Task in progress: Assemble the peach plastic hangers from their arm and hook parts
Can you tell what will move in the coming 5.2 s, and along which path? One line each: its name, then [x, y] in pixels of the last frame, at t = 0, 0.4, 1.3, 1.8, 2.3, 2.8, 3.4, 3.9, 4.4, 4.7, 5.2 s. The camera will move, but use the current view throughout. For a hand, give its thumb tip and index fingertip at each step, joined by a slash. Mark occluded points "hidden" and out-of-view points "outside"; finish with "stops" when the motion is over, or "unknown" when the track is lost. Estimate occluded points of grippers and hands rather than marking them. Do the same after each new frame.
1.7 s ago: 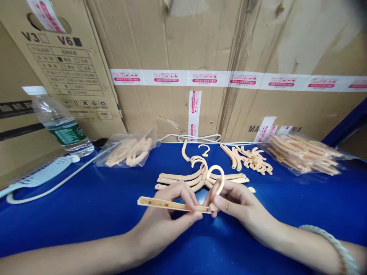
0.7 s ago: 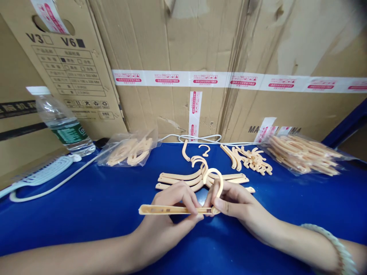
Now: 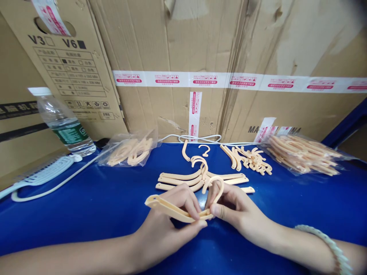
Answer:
peach plastic hanger arm: [175, 212] [182, 186] [175, 182] [178, 183] [179, 185] [180, 190] [182, 189] stops
peach plastic hanger hook: [220, 186] [220, 183] [201, 167] [197, 177] [193, 185] [194, 188] [195, 192] [197, 192] [198, 191] [198, 189] [197, 192]
peach plastic hanger hook: [205, 148] [205, 148] [202, 146] [230, 166] [235, 182] [229, 191] [219, 144] [212, 153] stops
peach plastic hanger arm: [237, 157] [237, 157] [237, 157] [237, 157] [237, 157] [237, 157] [237, 157] [237, 157] [230, 153] [211, 167] [231, 177]
left hand: [203, 217]/[195, 224] [205, 210]/[194, 197] [202, 198]/[190, 189] [206, 207]/[195, 196] [207, 210]/[198, 197] [208, 212]/[201, 204] [207, 214]/[200, 206] [208, 215]/[199, 204] [209, 212]/[200, 202] [208, 211]/[200, 202] [210, 214]/[202, 202]
right hand: [207, 205]/[213, 209] [204, 207]/[211, 209] [202, 150]/[203, 153] [229, 189]/[224, 180] [217, 204]/[220, 188] [215, 204]/[215, 207] [216, 155]/[214, 154] [230, 164]/[222, 160] [242, 145]/[237, 148] [236, 177]/[232, 173] [221, 203]/[218, 193]

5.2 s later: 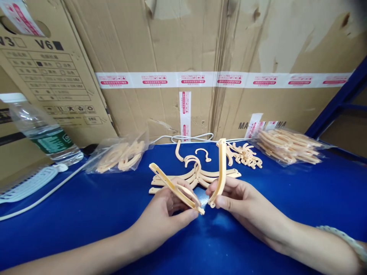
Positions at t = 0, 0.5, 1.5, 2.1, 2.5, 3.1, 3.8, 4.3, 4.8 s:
peach plastic hanger arm: [175, 189] [177, 192] [168, 173] [176, 198] [177, 199] [183, 189] stops
peach plastic hanger hook: [189, 192] [195, 177] [205, 150] [201, 170] [201, 169] [204, 165] stops
peach plastic hanger arm: [222, 174] [223, 186] [227, 176] [222, 195] [222, 195] [220, 185] [225, 190] [224, 186] [224, 186]
left hand: [203, 213]/[195, 202] [204, 217]/[195, 203] [171, 172]/[166, 171] [164, 199]/[160, 197] [165, 198]/[167, 195] [171, 187]/[174, 189] [171, 189]/[173, 190] [166, 189]/[171, 192] [167, 188]/[172, 191]
right hand: [212, 201]/[210, 191] [207, 212]/[204, 200] [239, 177]/[238, 173] [231, 194]/[238, 190] [228, 197]/[220, 176] [228, 184]/[220, 174] [243, 185]/[245, 182] [244, 183]/[250, 183] [246, 187]/[229, 177]

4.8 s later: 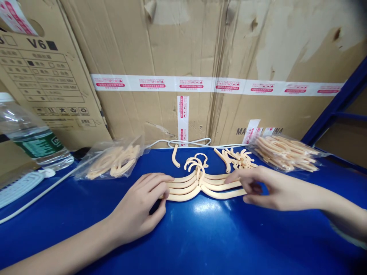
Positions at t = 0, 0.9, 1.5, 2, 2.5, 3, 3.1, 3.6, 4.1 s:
peach plastic hanger hook: [204, 157] [204, 157] [204, 157] [204, 157] [204, 157] [210, 155] [216, 152] [201, 180] [208, 173]
peach plastic hanger arm: [174, 157] [174, 157] [174, 157] [174, 157] [174, 157] [173, 156] [170, 156] [180, 167] [175, 177]
left hand: [162, 197]/[167, 202] [169, 202]/[179, 194] [196, 263]/[188, 258] outside/[172, 271] [168, 171]/[177, 169] [178, 163]/[178, 159] [177, 162]/[176, 159] [183, 185]/[185, 188] [186, 193]/[184, 170]
right hand: [245, 197]/[228, 186] [228, 207]/[194, 214] [215, 236]/[188, 239] [203, 239]/[200, 237] [214, 168]/[198, 160] [212, 160]/[208, 161] [214, 154]/[209, 154] [202, 191]/[196, 184] [199, 195]/[201, 183]

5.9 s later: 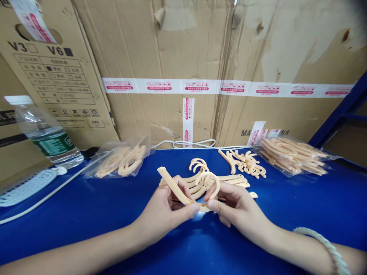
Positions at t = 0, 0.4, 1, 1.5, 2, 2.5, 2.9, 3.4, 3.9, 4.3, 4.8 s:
peach plastic hanger hook: [214, 182] [201, 172] [200, 171] [197, 172] [193, 181] [193, 188] [193, 195] [197, 195] [197, 192] [199, 193] [199, 203]
peach plastic hanger arm: [177, 191] [174, 185] [174, 185] [172, 185] [173, 188] [175, 192] [177, 192] [179, 195] [179, 195] [181, 197] [182, 201]
peach plastic hanger arm: [229, 160] [229, 160] [227, 151] [211, 159] [223, 177] [222, 182] [221, 189] [217, 194] [214, 189] [213, 191] [210, 199]
left hand: [201, 208]/[187, 200] [203, 203]/[192, 197] [203, 203]/[192, 196] [203, 204]/[190, 195] [202, 209]/[194, 199] [203, 218]/[194, 204] [205, 220]/[194, 208] [203, 223]/[192, 211] [203, 223]/[191, 209] [205, 227]/[192, 216] [205, 235]/[197, 226]
right hand: [204, 208]/[209, 208] [223, 172]/[213, 166] [239, 152]/[233, 147] [222, 181]/[222, 172] [209, 199]/[203, 189] [209, 203]/[203, 200] [206, 211]/[206, 212] [204, 217]/[210, 220] [203, 217]/[210, 218] [201, 221]/[214, 222] [201, 226]/[210, 227]

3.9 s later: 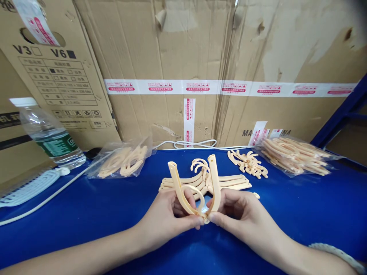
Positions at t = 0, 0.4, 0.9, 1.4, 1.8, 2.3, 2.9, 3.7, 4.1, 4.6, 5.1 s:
peach plastic hanger arm: hidden hidden hidden hidden [182, 198] [182, 198] [182, 185] [182, 170] [186, 170] stops
peach plastic hanger hook: [198, 192] [201, 194] [201, 203] [189, 161] [202, 157] [203, 180] [204, 179] [200, 159] stops
peach plastic hanger arm: [181, 196] [183, 198] [184, 201] [168, 176] [177, 177] [184, 212] [198, 210] [187, 179] stops
peach plastic hanger arm: [216, 189] [214, 192] [212, 199] [229, 186] [227, 186] [232, 212] [234, 214] [216, 180] stops
assembled peach plastic hanger: [206, 185] [206, 185] [206, 185] [206, 185] [206, 185] [206, 185] [206, 185] [202, 165] stops
assembled peach plastic hanger: [205, 180] [205, 180] [205, 180] [205, 180] [205, 180] [205, 180] [205, 180] [202, 162] stops
assembled peach plastic hanger: [204, 174] [204, 174] [204, 174] [204, 174] [204, 174] [204, 174] [204, 174] [202, 159] stops
left hand: [205, 223]/[193, 210] [207, 227]/[194, 217] [207, 236]/[199, 227] [193, 185]/[183, 187] [171, 164]/[165, 166] [183, 205]/[185, 204] [190, 221]/[199, 217] [192, 209]/[195, 181] stops
right hand: [205, 218]/[212, 218] [203, 222]/[216, 223] [204, 226]/[212, 228] [217, 195]/[221, 191] [237, 188]/[241, 188] [247, 209]/[250, 196] [248, 265]/[211, 189] [215, 199]/[204, 170] [216, 196]/[205, 178] [252, 202]/[243, 189] [251, 208]/[242, 194]

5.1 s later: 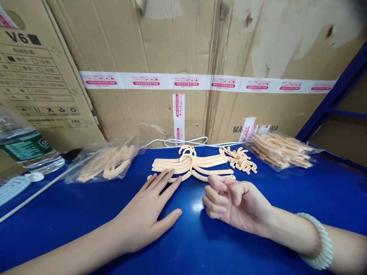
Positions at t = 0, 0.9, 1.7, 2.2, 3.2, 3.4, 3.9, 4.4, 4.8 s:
peach plastic hanger hook: [188, 157] [188, 157] [188, 157] [188, 157] [178, 148] [178, 150] [176, 150] [177, 149] [179, 143]
peach plastic hanger arm: [173, 180] [173, 180] [173, 180] [173, 182] [166, 177] stops
small peach plastic hanger clip: hidden hidden [234, 155] [235, 155] [247, 152] [238, 161] [235, 163] stops
right hand: [238, 207]/[230, 192] [248, 150]/[246, 148] [241, 156]/[248, 160] [240, 156]/[247, 160] [236, 162]/[236, 167] [230, 170]/[230, 171] [229, 175]/[229, 178] stops

